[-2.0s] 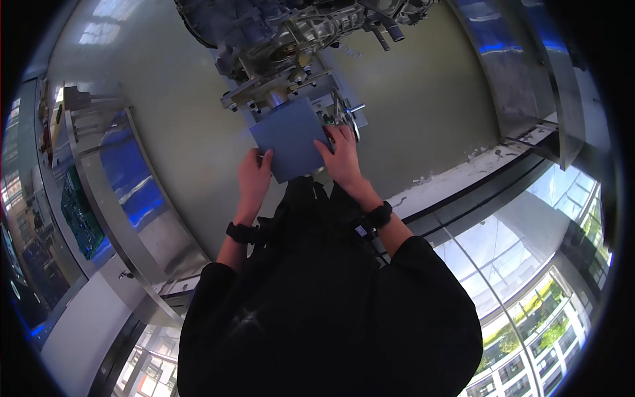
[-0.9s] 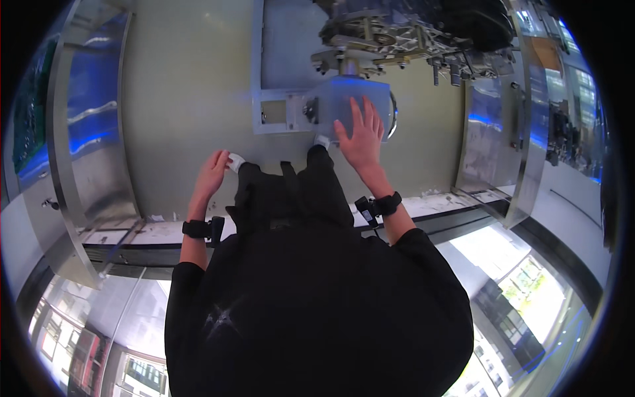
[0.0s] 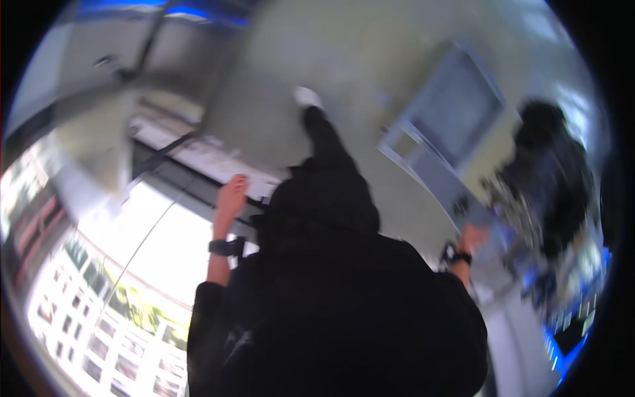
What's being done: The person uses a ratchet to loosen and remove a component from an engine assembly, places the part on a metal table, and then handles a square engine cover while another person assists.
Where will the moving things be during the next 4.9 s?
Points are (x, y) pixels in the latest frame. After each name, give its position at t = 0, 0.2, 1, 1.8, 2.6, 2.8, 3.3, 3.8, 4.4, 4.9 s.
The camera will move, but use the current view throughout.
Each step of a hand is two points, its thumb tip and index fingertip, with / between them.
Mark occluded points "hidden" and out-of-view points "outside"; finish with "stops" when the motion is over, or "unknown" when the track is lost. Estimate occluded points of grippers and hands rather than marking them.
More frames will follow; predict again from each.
small dark screw: hidden (83, 155) hidden hidden hidden hidden (471, 232) (470, 230) (469, 227) (474, 225)
left hand: (235, 181)/(233, 176) (180, 160)/(175, 155) (94, 149)/(93, 152) (94, 125)/(92, 124) (365, 268)/(370, 270) (409, 254)/(415, 255) (451, 215)/(448, 214) (453, 207)/(452, 207) (449, 217)/(450, 213) (457, 223)/(459, 221)
right hand: (453, 216)/(465, 215) (420, 157)/(431, 154) (279, 145)/(281, 143) (288, 194)/(289, 190) (377, 240)/(373, 238) (390, 239)/(385, 241) (407, 258)/(403, 259) (446, 248)/(443, 244) (458, 240)/(454, 236) (460, 244)/(456, 242)

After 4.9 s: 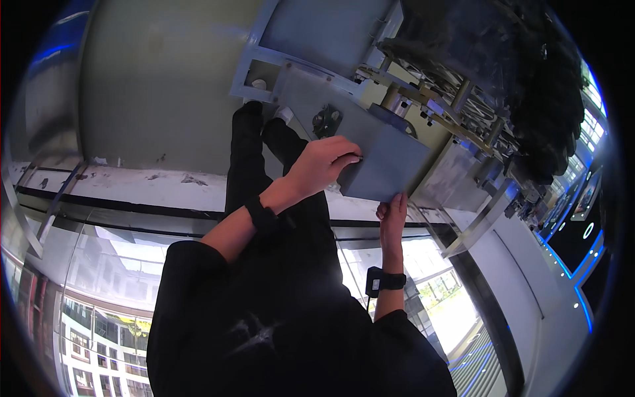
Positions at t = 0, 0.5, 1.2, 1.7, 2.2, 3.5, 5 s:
small dark screw: (361, 157) (358, 156) (356, 155) (356, 153) (355, 156) (363, 161) (349, 146)
left hand: (353, 159)/(357, 153) (349, 160)/(354, 155) (348, 157)/(351, 154) (350, 154)/(351, 151) (349, 158)/(351, 154) (356, 166)/(360, 158) (344, 144)/(345, 141)
right hand: (398, 192)/(391, 188) (397, 191)/(389, 189) (395, 189)/(385, 186) (395, 189)/(385, 184) (394, 189)/(384, 184) (405, 195)/(397, 191) (414, 193)/(403, 192)

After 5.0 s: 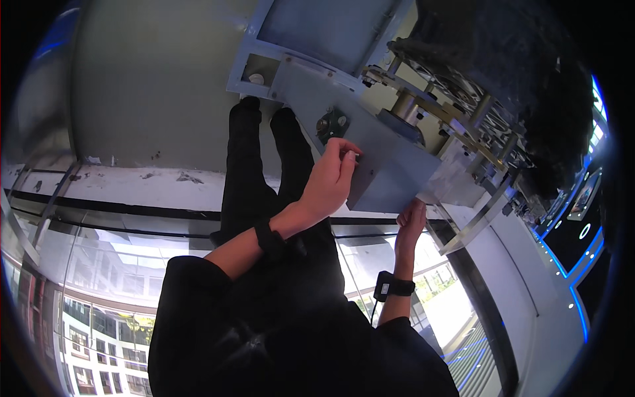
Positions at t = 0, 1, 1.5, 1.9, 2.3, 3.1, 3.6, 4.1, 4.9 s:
square blue-gray metal cover: (395, 179) (422, 193) (421, 202) (407, 260) (399, 256) (363, 181) (378, 177) (386, 178) (390, 174)
left hand: (353, 154)/(353, 150) (356, 110)/(362, 112) (341, 123)/(349, 129) (433, 209)/(424, 204) (380, 219)/(372, 217) (317, 145)/(326, 158) (321, 143)/(326, 156) (339, 146)/(340, 155) (349, 169)/(350, 164)
right hand: (419, 201)/(409, 199) (420, 236)/(430, 226) (431, 251)/(437, 234) (401, 257)/(391, 241) (387, 265)/(386, 247) (394, 196)/(391, 186) (395, 195)/(394, 194) (411, 175)/(407, 173) (395, 179)/(415, 162)

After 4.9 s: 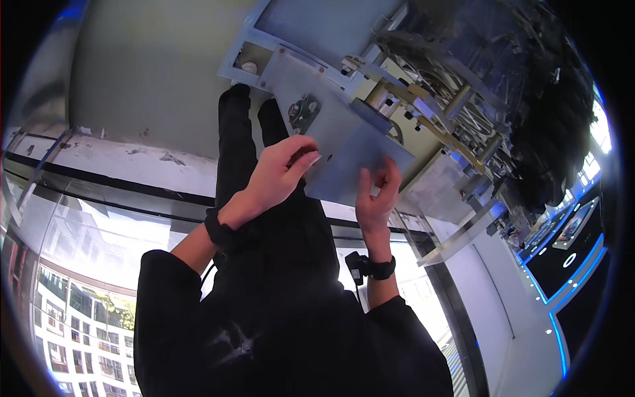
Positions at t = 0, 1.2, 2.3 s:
left hand: (311, 154)/(313, 149) (332, 167)/(336, 157) (328, 163)/(331, 144)
right hand: (362, 171)/(385, 155) (357, 167)/(379, 141) (340, 169)/(338, 158)

